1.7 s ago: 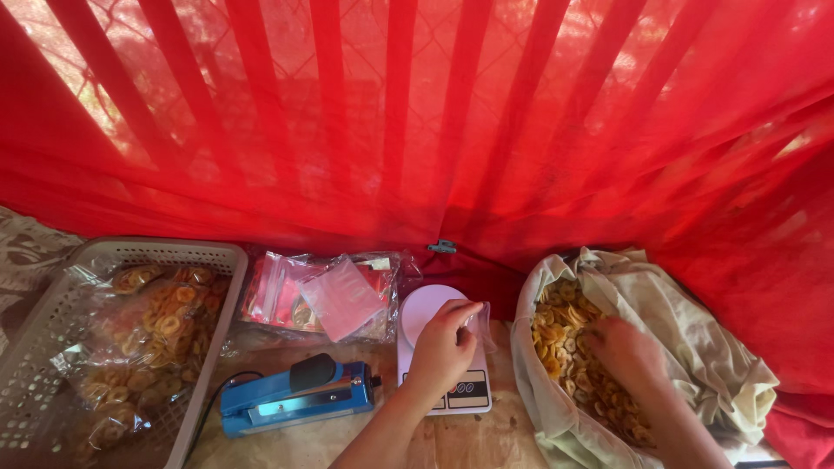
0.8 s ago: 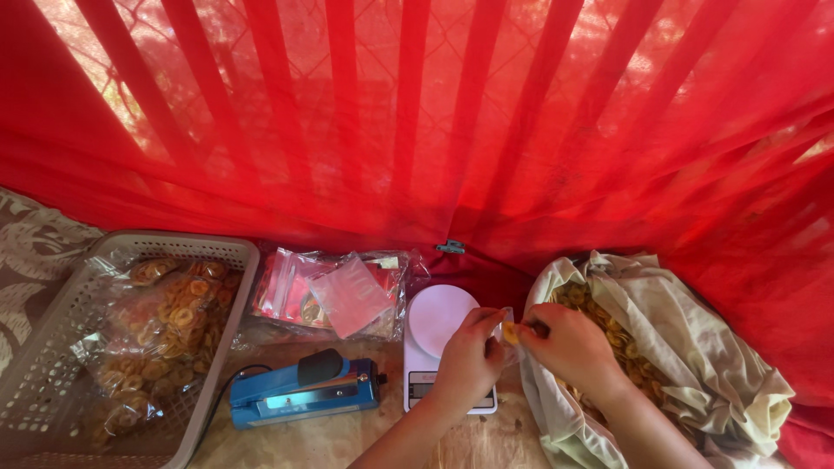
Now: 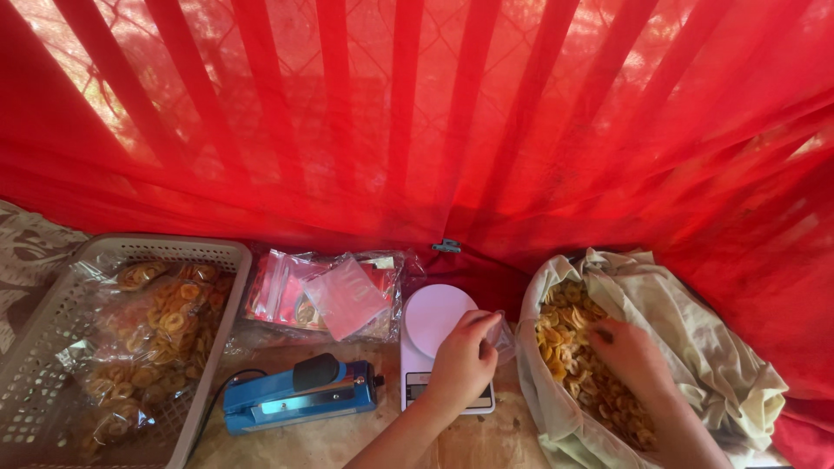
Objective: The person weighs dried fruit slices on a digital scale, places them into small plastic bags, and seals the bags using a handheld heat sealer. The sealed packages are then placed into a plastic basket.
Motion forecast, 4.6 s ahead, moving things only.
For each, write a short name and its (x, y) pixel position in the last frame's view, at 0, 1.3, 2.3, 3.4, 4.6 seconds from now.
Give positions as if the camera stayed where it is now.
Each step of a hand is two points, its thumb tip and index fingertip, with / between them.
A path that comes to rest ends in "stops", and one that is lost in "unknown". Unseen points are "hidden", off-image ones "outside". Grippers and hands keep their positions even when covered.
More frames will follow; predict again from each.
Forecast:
small clear plastic bag: (500, 339) (504, 343) (510, 345) (518, 353) (500, 344)
left hand: (488, 347)/(500, 317) (491, 350)/(504, 321) (498, 350)/(510, 322) (506, 357)/(516, 328) (489, 349)/(495, 320)
right hand: (588, 333)/(589, 325) (530, 341)/(522, 324) (537, 335)/(533, 319) (537, 347)/(537, 330) (591, 370)/(581, 361)

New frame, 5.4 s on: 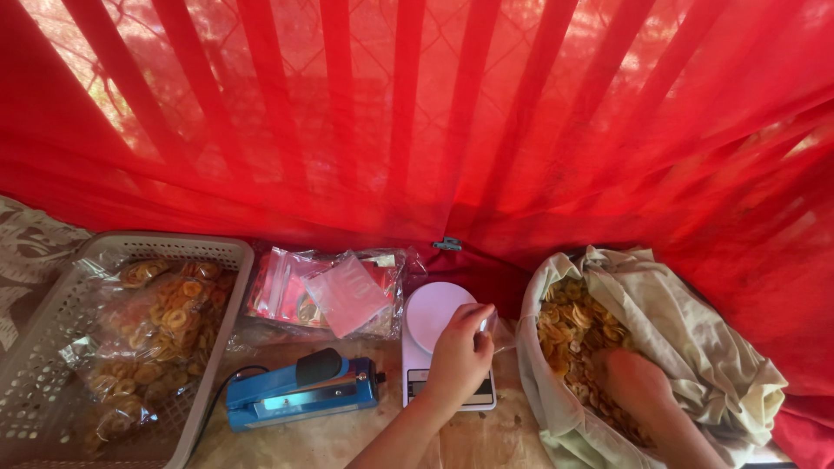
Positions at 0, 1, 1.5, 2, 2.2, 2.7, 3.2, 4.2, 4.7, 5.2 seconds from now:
right hand: (601, 371)/(599, 369) (583, 365)/(578, 356) (591, 382)/(572, 356) (588, 381)/(585, 369) (581, 357)/(577, 348) (551, 336)/(548, 326) (575, 397)/(585, 374) (562, 336)/(559, 327) (577, 344)/(575, 338) (585, 372)/(581, 353)

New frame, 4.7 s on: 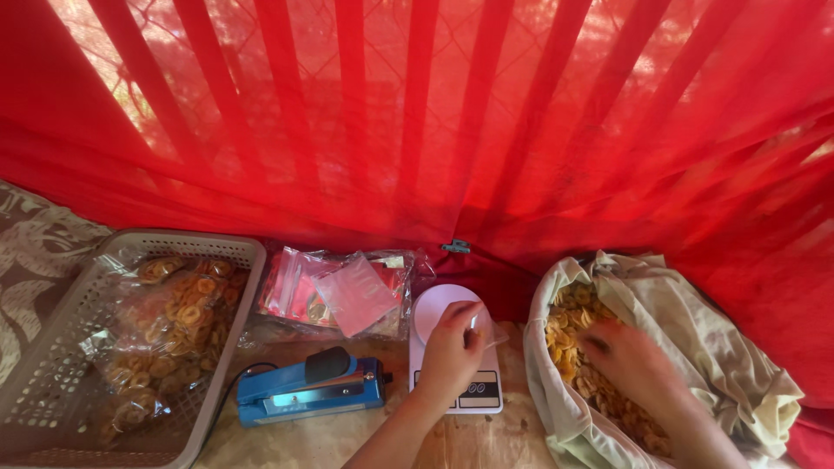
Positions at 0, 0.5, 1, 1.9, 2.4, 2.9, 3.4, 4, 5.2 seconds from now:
small clear plastic bag: (489, 331) (491, 327) (487, 325) (496, 331) (505, 341) (498, 336) (496, 328) (487, 325) (499, 329)
left hand: (478, 331)/(482, 304) (478, 327)/(484, 298) (478, 324)/(480, 297) (482, 331)/(489, 304) (490, 345)/(499, 317) (482, 337)/(490, 309) (480, 333)/(487, 303) (474, 332)/(478, 300) (482, 333)/(489, 303)
right hand: (584, 345)/(583, 339) (592, 374)/(589, 354) (598, 391)/(599, 380) (583, 378)/(582, 358) (582, 338)/(583, 328) (573, 342)/(570, 334) (597, 358)/(592, 349) (578, 351)/(581, 348) (592, 380)/(597, 362)

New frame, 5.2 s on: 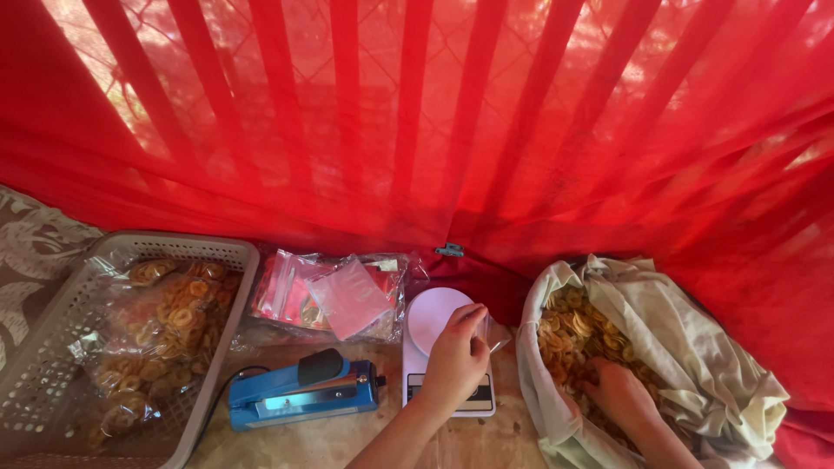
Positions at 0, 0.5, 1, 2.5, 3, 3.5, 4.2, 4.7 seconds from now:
right hand: (584, 385)/(589, 368) (584, 378)/(582, 364) (583, 352)/(581, 347) (588, 379)/(592, 374) (589, 394)/(584, 379) (586, 361)/(588, 356) (619, 398)/(604, 380) (596, 391)/(594, 378)

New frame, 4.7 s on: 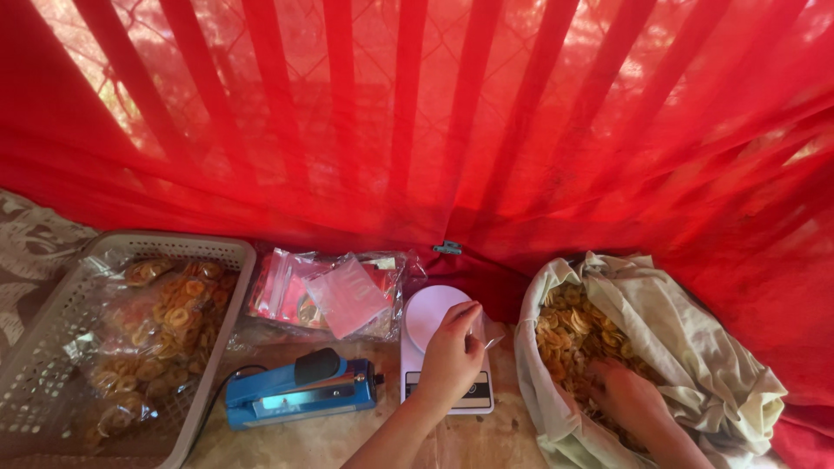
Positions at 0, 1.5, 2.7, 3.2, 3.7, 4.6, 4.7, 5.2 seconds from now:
right hand: (591, 387)/(589, 374) (589, 390)/(594, 377) (581, 371)/(577, 368) (508, 331)/(502, 319) (602, 377)/(598, 372) (583, 377)/(575, 356) (583, 369)/(577, 355) (600, 355)/(591, 342)

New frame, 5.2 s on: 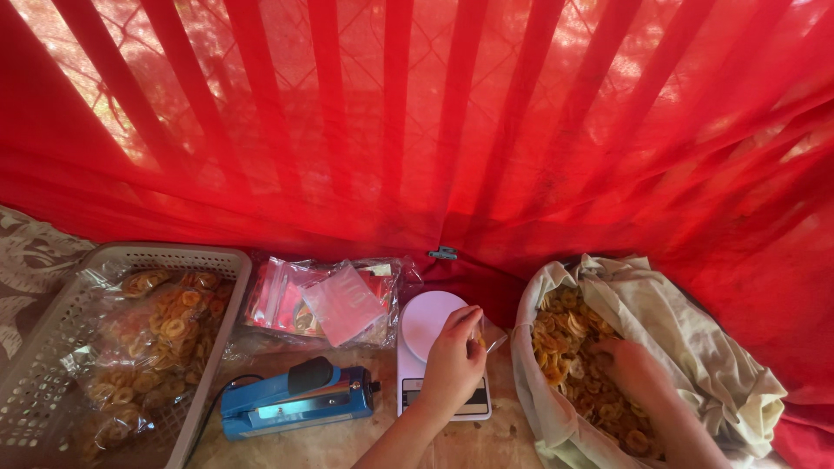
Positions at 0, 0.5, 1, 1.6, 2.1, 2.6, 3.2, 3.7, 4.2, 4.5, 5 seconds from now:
small clear plastic bag: (487, 335) (493, 340) (492, 343) (481, 332) (439, 320) (434, 324) (427, 319) (443, 317) (450, 321) (465, 328) (468, 328)
left hand: (475, 343)/(480, 310) (480, 348)/(484, 316) (486, 346)/(492, 315) (467, 330)/(489, 316) (435, 333)/(448, 329) (417, 325)/(432, 314) (451, 375)/(457, 355) (441, 324)/(445, 303) (445, 312)/(448, 299) (460, 328)/(472, 300) (462, 325)/(473, 299)
right hand: (602, 363)/(593, 349) (574, 343)/(575, 337) (500, 341)/(492, 333) (519, 351)/(500, 335) (478, 351)/(457, 330) (562, 338)/(556, 319) (602, 380)/(597, 364) (584, 393)/(577, 375) (617, 358)/(603, 341) (575, 367)/(561, 341) (554, 380)/(539, 355)

